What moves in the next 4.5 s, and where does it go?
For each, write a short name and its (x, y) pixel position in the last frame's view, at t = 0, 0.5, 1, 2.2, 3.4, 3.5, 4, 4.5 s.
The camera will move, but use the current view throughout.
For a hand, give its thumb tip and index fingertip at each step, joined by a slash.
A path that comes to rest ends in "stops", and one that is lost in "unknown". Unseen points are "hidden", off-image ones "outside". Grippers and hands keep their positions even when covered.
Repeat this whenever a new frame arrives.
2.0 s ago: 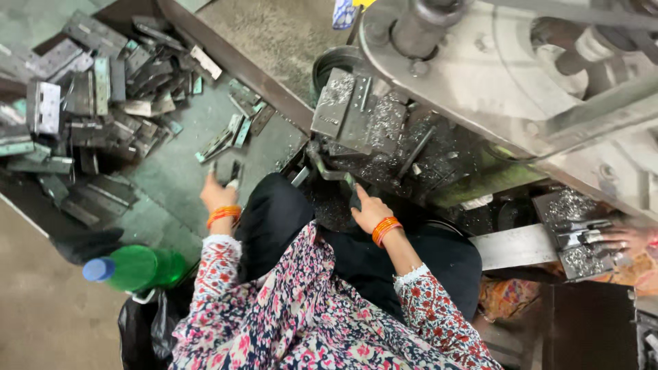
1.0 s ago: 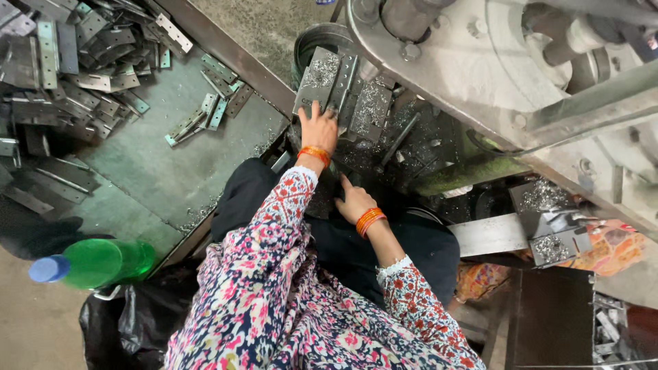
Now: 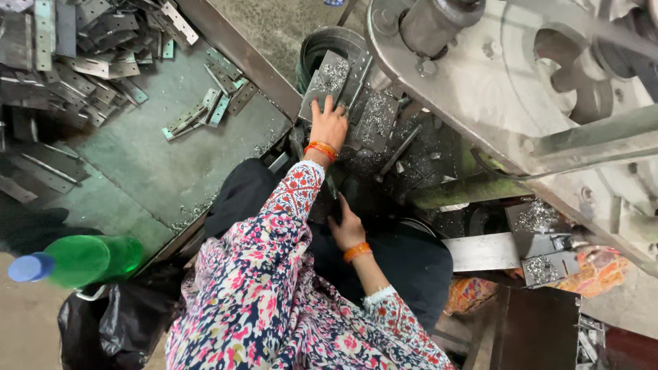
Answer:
dark steel hinge: (347, 111) (348, 110) (347, 103) (358, 95) (352, 152) (356, 144) (350, 121) (345, 112)
left hand: (343, 119)/(342, 113) (341, 122)/(342, 112) (340, 124)/(340, 120) (348, 115)/(349, 107) (329, 146)/(324, 146) (331, 143)/(333, 138) (337, 139)/(338, 130) (340, 136)/(336, 132)
right hand: (328, 218)/(341, 187) (333, 214)/(343, 185) (332, 219)/(344, 188) (324, 229)/(338, 201) (367, 165)/(380, 147) (374, 154)/(381, 142) (353, 148)/(351, 131) (329, 226)/(348, 200)

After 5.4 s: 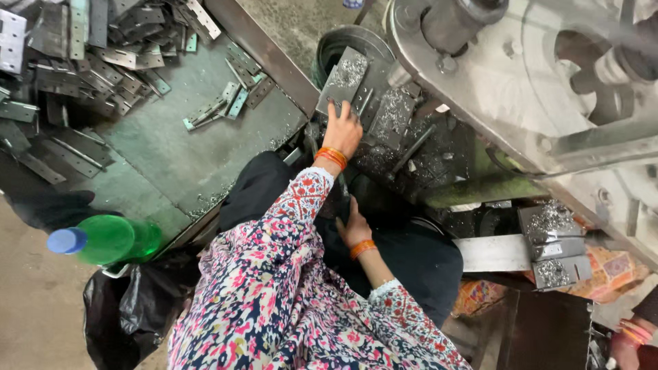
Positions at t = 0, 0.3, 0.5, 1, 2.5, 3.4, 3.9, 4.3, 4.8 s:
bent metal lever with black grip: (343, 189) (347, 180) (341, 191) (345, 188) (336, 164) (342, 168) (345, 165) (346, 164) (350, 168)
dark steel hinge: (363, 107) (365, 102) (368, 99) (370, 91) (387, 86) stops
folded grey steel hinge: (242, 63) (242, 63) (242, 63) (242, 63) (242, 63) (247, 90) (243, 112) stops
green and brown steel hinge: (249, 98) (249, 98) (249, 98) (249, 98) (249, 98) (263, 109) (275, 130) stops
grey steel hinge: (208, 112) (208, 112) (208, 112) (208, 112) (208, 112) (208, 112) (206, 131) (230, 157) (226, 167)
left hand: (355, 130)/(352, 127) (354, 123)/(351, 121) (357, 120)/(355, 114) (360, 113)/(358, 111) (281, 99)/(274, 80) (274, 119)/(261, 97) (245, 145)/(244, 134) (223, 137)/(226, 133) (227, 167)/(228, 158)
right hand: (337, 220)/(355, 196) (347, 211)/(361, 186) (335, 221)/(352, 196) (342, 218)/(357, 191) (354, 198)/(362, 174) (362, 203)/(367, 179) (366, 201)/(371, 177) stops

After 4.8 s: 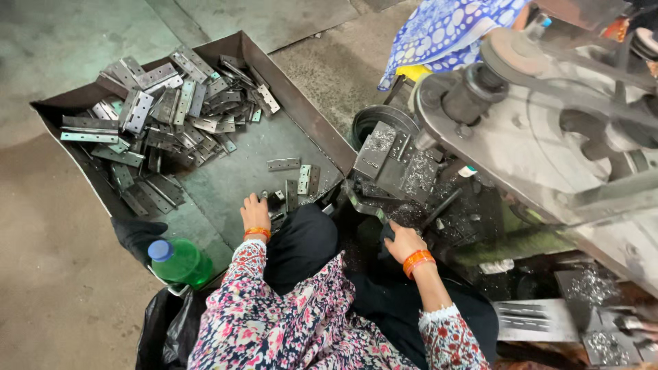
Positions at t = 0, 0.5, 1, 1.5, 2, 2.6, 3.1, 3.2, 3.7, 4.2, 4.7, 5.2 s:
bent metal lever with black grip: (369, 210) (374, 210) (383, 223) (386, 221) (382, 218) (380, 215) (370, 237) (371, 240) (373, 228) (379, 222) (376, 224) (372, 234)
dark steel hinge: (402, 147) (402, 147) (402, 147) (402, 147) (402, 147) (402, 147) (401, 141) (404, 144) (405, 134) (407, 132) hidden hidden
steel hinge: (271, 201) (271, 186) (328, 179) (358, 176) (382, 169) (388, 173) (390, 169) (394, 171) (395, 160) (398, 155) (399, 151) (405, 148)
grey steel hinge: (264, 205) (260, 212) (256, 219) stops
left hand: (263, 209)/(264, 201) (277, 185)/(263, 177) (327, 185)/(323, 168) (359, 180)/(355, 161) (379, 182)/(384, 167) (386, 187)/(382, 179) (385, 181)/(383, 176) (384, 184)/(382, 180) (386, 175)/(385, 172) (388, 170)/(387, 168) (389, 170)/(389, 163) (394, 168)/(393, 161)
right hand: (386, 241)/(391, 220) (388, 237)/(391, 223) (396, 244)/(399, 228) (397, 245)/(402, 228) (384, 241)/(389, 222) (377, 242)/(389, 220) (362, 270)/(381, 246) (364, 275)/(381, 251) (370, 268)/(385, 239) (377, 256)/(390, 233) (372, 261)/(387, 233) (365, 267)/(381, 242)

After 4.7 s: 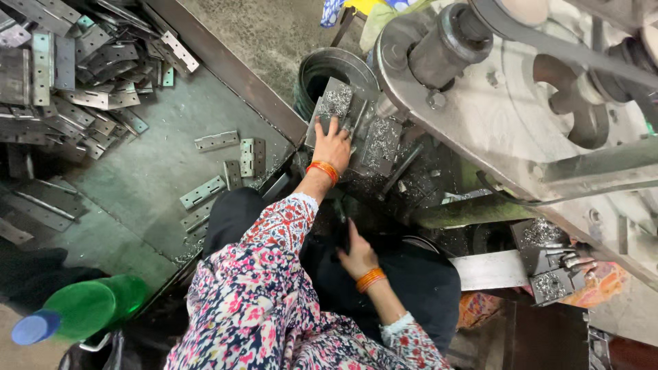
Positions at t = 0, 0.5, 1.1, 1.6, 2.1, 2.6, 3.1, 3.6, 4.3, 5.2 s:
steel hinge: (358, 118) (365, 113) (355, 154) (352, 156) (382, 155) (348, 159) (353, 138) (353, 135) (350, 132) (355, 118)
left hand: (348, 143)/(347, 133) (353, 140)/(351, 130) (343, 180)/(338, 175) (347, 167)/(350, 156) (357, 150)/(358, 139) (348, 172)/(343, 154) (350, 148)/(348, 137) (348, 152)/(346, 145) (345, 157)/(343, 150) (347, 146)/(344, 136)
right hand: (339, 250)/(352, 215) (332, 252)/(347, 224) (348, 241)/(359, 211) (348, 234)/(359, 209) (396, 161)/(405, 154) (359, 185)/(361, 172) (345, 247)/(360, 211) (340, 250)/(353, 220) (335, 248)/(350, 222) (332, 242)/(347, 214)

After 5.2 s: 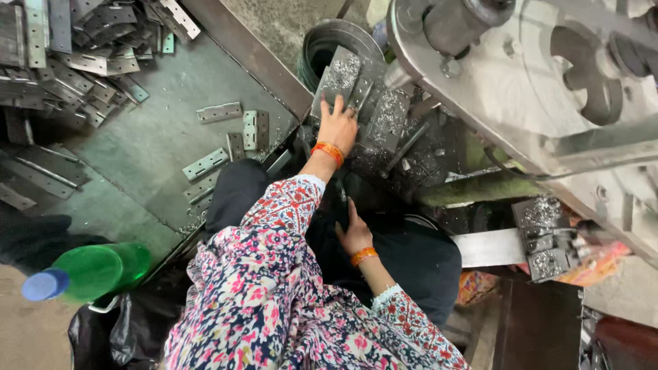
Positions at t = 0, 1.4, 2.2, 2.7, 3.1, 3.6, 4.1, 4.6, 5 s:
bent metal lever with black grip: (341, 193) (342, 206) (334, 178) (334, 178) (331, 178) (348, 185) (340, 194) (342, 194) (344, 189)
steel hinge: (363, 100) (367, 100) (369, 94) (369, 94) (369, 94) (369, 94) (366, 84) (368, 83) (370, 79)
pale green steel hinge: (206, 164) (206, 164) (214, 172) (212, 168) (306, 103) (356, 124) (353, 121) (355, 116) (356, 112)
left hand: (354, 128)/(351, 119) (354, 124)/(354, 113) (215, 178)/(213, 160) (216, 177)/(211, 156) (309, 116)/(301, 92) (349, 148)/(346, 136) (347, 142)/(347, 132) stops

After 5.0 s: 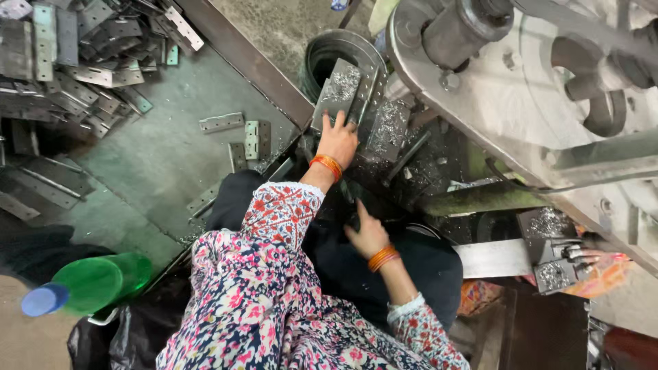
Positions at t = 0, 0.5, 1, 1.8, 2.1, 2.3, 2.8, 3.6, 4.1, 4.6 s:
bent metal lever with black grip: (347, 192) (345, 193) (347, 199) (348, 201) (349, 198) (348, 208) (348, 200) (352, 185) stops
pale green steel hinge: (361, 115) (364, 115) (365, 113) (366, 115) (366, 106) (371, 108) (369, 102) (362, 130) (360, 136) (386, 143)
left hand: (351, 141)/(351, 134) (356, 133)/(355, 127) (355, 135)/(355, 130) (356, 135)/(355, 130) (356, 129)/(356, 124) (357, 129)/(357, 118) (359, 129)/(360, 116) (348, 157)/(345, 152) (346, 160)/(349, 148) (368, 137)/(366, 128)
right hand: (346, 229)/(360, 197) (344, 230)/(358, 199) (345, 231)/(359, 203) (345, 234)/(360, 203) (348, 234)/(359, 203) (339, 236)/(354, 208) (344, 236)/(357, 205) (353, 215)/(365, 187) (354, 216)/(365, 189) (393, 161)/(405, 149)

